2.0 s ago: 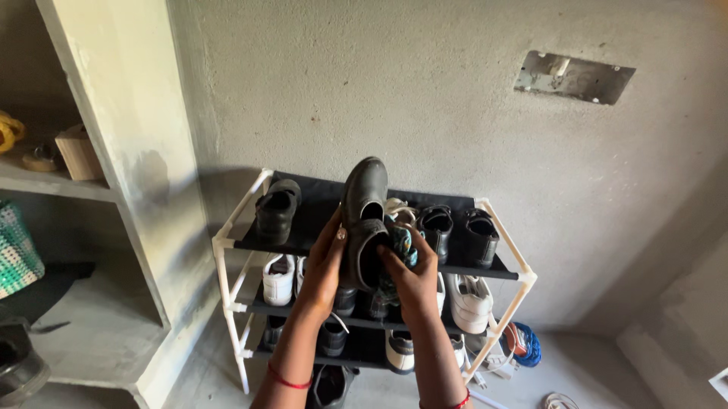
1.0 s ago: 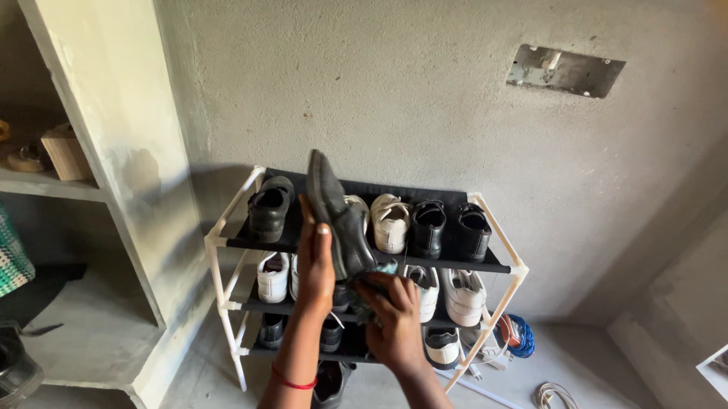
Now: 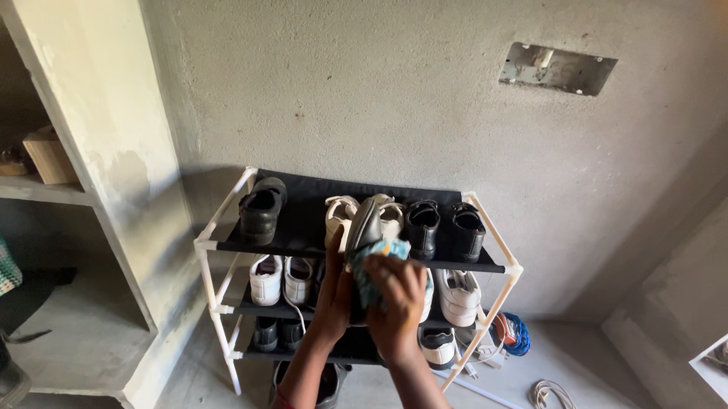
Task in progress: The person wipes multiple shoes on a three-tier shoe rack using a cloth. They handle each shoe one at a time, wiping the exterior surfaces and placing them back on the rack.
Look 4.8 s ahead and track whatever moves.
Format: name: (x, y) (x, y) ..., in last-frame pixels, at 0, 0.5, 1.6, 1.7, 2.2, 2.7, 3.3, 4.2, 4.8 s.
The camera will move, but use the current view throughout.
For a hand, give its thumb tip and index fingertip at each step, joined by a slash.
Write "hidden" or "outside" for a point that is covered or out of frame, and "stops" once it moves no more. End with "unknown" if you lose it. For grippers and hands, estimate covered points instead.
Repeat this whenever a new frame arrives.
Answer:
black strap shoe: (363, 248) (383, 276) (372, 266) (361, 262) (364, 270) (338, 255) (335, 247) (323, 240) (336, 231)
teal patterned cloth: (379, 261) (409, 229) (408, 233) (399, 253) (404, 240) (377, 274) (381, 276) (377, 303) (363, 287)
left hand: (350, 266)/(343, 231) (363, 271)/(365, 237) (340, 257)/(362, 248) (330, 253)/(356, 248) (335, 258)/(357, 249) (313, 251)/(349, 252) (309, 247)/(341, 250) (308, 244)/(339, 235) (303, 236)/(353, 235)
right hand: (384, 294)/(368, 257) (418, 242)/(410, 210) (402, 240)/(400, 221) (402, 255)/(393, 235) (395, 261)/(386, 242) (377, 288)/(365, 266) (399, 297)/(375, 265) (385, 308)/(380, 276) (346, 317)/(335, 288)

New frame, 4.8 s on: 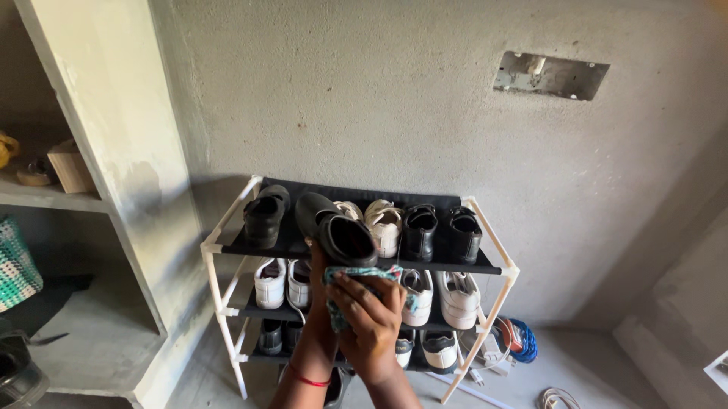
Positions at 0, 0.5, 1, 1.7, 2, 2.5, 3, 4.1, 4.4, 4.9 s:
black strap shoe: (337, 233) (346, 225) (377, 251) (368, 241) (366, 248) (385, 256) (353, 271) (311, 220) (297, 216) (293, 206)
teal patterned cloth: (359, 284) (378, 257) (404, 236) (387, 270) (394, 256) (414, 209) (370, 213) (336, 290) (335, 265) (303, 228)
left hand: (306, 238)/(353, 237) (340, 246)/(328, 213) (365, 261)/(357, 224) (352, 245)/(343, 212) (350, 249)/(347, 219) (361, 253)/(365, 234) (337, 251)/(347, 233) (279, 221)/(295, 206) (271, 217)/(283, 209) (263, 229)/(253, 201)
right hand: (344, 314)/(333, 284) (370, 291)/(359, 260) (406, 254)/(394, 219) (379, 289)/(372, 257) (388, 280)/(378, 249) (418, 219)/(414, 192) (376, 238)/(358, 212) (334, 300)/(338, 279) (314, 276)/(329, 253) (296, 232)/(299, 214)

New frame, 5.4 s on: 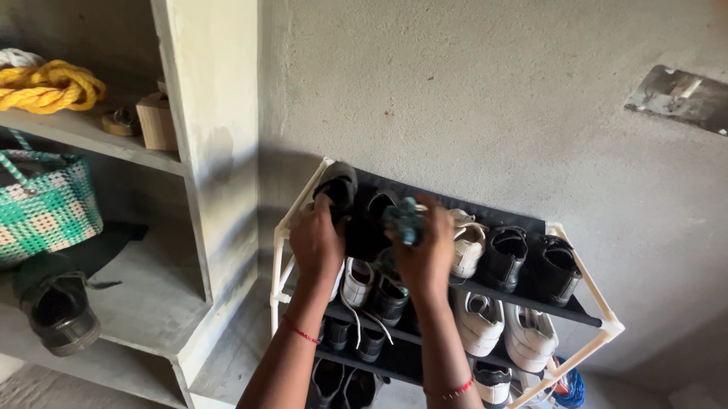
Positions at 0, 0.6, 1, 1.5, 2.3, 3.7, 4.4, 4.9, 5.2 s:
black strap shoe: (337, 193) (432, 199) (447, 252) (471, 265) (440, 266) (438, 250) (428, 291) (441, 276) (446, 273)
teal patterned cloth: (404, 220) (424, 239) (489, 235) (523, 245) (486, 289) (463, 282) (492, 250) (508, 283) (470, 290)
left hand: (344, 215)/(329, 204) (401, 243)/(396, 221) (428, 281)/(418, 271) (454, 294)/(437, 290) (410, 240)/(434, 228) (437, 274)/(452, 247) (400, 247)/(424, 251) (418, 252)/(431, 240) (440, 265)/(454, 230)
right hand: (391, 230)/(418, 201) (397, 266)/(416, 236) (493, 234)/(495, 220) (539, 232)/(548, 220) (463, 297)/(474, 268) (429, 296)/(436, 270) (487, 279)/(485, 248) (524, 268)/(536, 245) (464, 293)/(470, 272)

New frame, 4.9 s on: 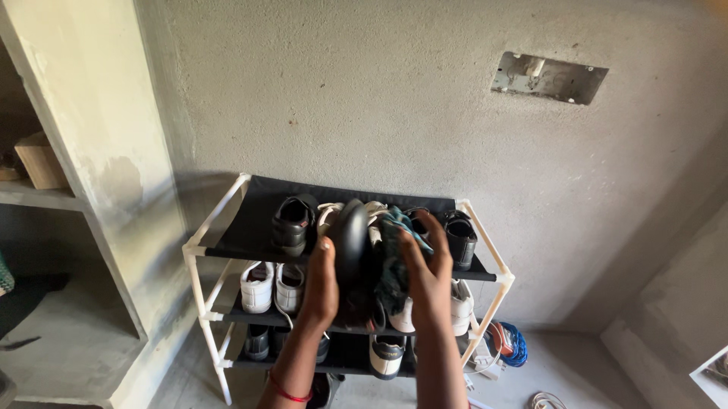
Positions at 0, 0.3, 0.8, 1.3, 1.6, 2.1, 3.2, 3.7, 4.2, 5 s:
black strap shoe: (354, 259) (347, 253) (359, 252) (338, 259) (313, 253) (304, 257) (308, 262) (324, 275) (363, 324) (360, 326)
teal patterned cloth: (398, 250) (363, 262) (378, 243) (376, 314) (377, 302) (364, 293) (369, 299) (371, 315) (399, 256) (382, 267)
left hand: (323, 240)/(340, 228) (331, 245)/(348, 214) (350, 260)/(354, 223) (302, 241)/(309, 211) (255, 251)/(275, 235) (249, 266)/(260, 243) (259, 266)/(265, 243) (260, 268)/(298, 239) (333, 274)/(358, 285) (346, 276)/(360, 275)
right hand: (407, 234)/(417, 213) (358, 266)/(361, 246) (368, 261)/(379, 246) (337, 338)/(328, 314) (351, 326)/(347, 318) (337, 323)/(334, 308) (346, 329)/(340, 312) (389, 303)/(379, 289) (400, 259)/(401, 245) (377, 280)/(374, 266)

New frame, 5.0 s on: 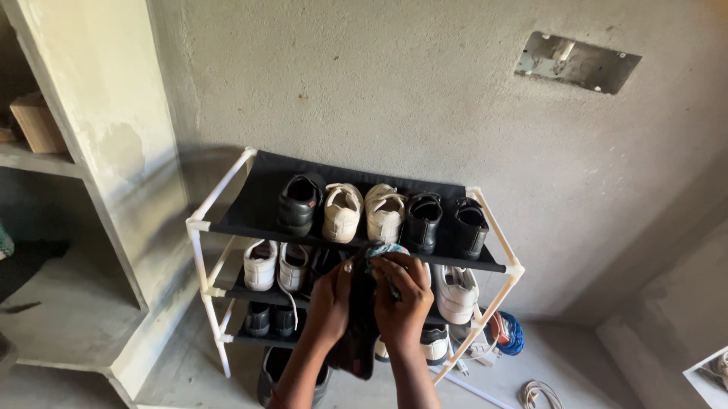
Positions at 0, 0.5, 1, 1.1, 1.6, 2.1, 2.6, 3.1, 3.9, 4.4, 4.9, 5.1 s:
black strap shoe: (358, 312) (362, 315) (357, 294) (352, 319) (348, 310) (276, 268) (255, 179) (253, 198) stops
teal patterned cloth: (387, 256) (392, 249) (377, 272) (374, 258) (381, 291) (334, 345) (269, 227) (263, 210) (259, 376) (339, 340) (362, 277) (365, 283)
left hand: (348, 262)/(362, 262) (346, 267)/(362, 263) (349, 271)/(359, 277) (347, 274)/(359, 275) (318, 269)/(338, 273) (213, 238)/(251, 231) (182, 250)/(223, 241) (228, 265)/(240, 259) (249, 292)/(287, 299) (344, 273)/(351, 263) (336, 257)/(343, 262) (314, 261)/(327, 268)
right hand: (381, 269)/(379, 255) (383, 262)/(380, 249) (357, 287)/(348, 272) (366, 286)/(355, 274) (380, 284)/(376, 276) (305, 357)/(312, 296) (247, 227)/(261, 206) (247, 214)/(259, 183) (252, 382)/(244, 346) (361, 326)/(342, 299) (349, 273)/(366, 236) (346, 267)/(356, 253)

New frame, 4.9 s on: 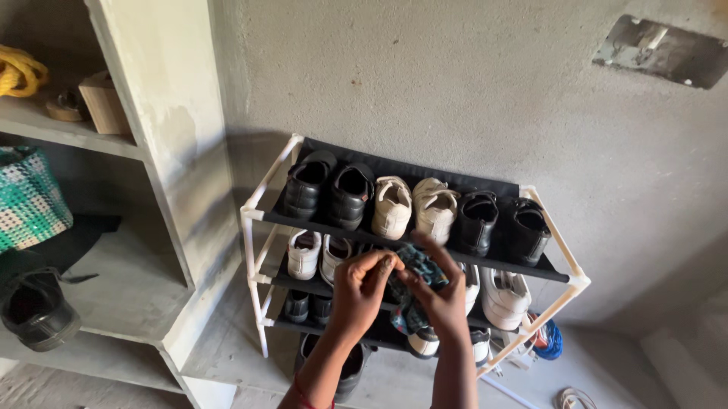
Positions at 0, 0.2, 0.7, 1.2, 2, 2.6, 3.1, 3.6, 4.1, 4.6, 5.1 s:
teal patterned cloth: (415, 282) (417, 287) (364, 344) (303, 287) (423, 343) (329, 281) (346, 268) (339, 266) (345, 320) (322, 303) (287, 267)
white sneaker: (304, 253) (304, 253) (304, 253) (297, 249) (314, 288) (310, 311) (324, 312) (323, 327) (307, 303) (288, 285) (281, 248)
left hand: (391, 260)/(397, 265) (369, 264)/(382, 271) (187, 265)/(196, 258) (287, 299)/(265, 288) (300, 278)/(314, 275) (302, 307)/(313, 299) (303, 298)/(313, 291) (299, 298)/(313, 296) (270, 287)/(306, 279) (255, 277)/(286, 277) (278, 283)/(272, 281)
right hand: (403, 278)/(420, 238) (399, 270)/(408, 255) (336, 333)/(334, 300) (288, 264)/(298, 242) (397, 334)/(396, 294) (320, 300)/(344, 267) (347, 281)/(356, 259) (348, 291)/(342, 259) (350, 342)/(342, 304) (292, 339)/(310, 303) (277, 255)/(288, 233)

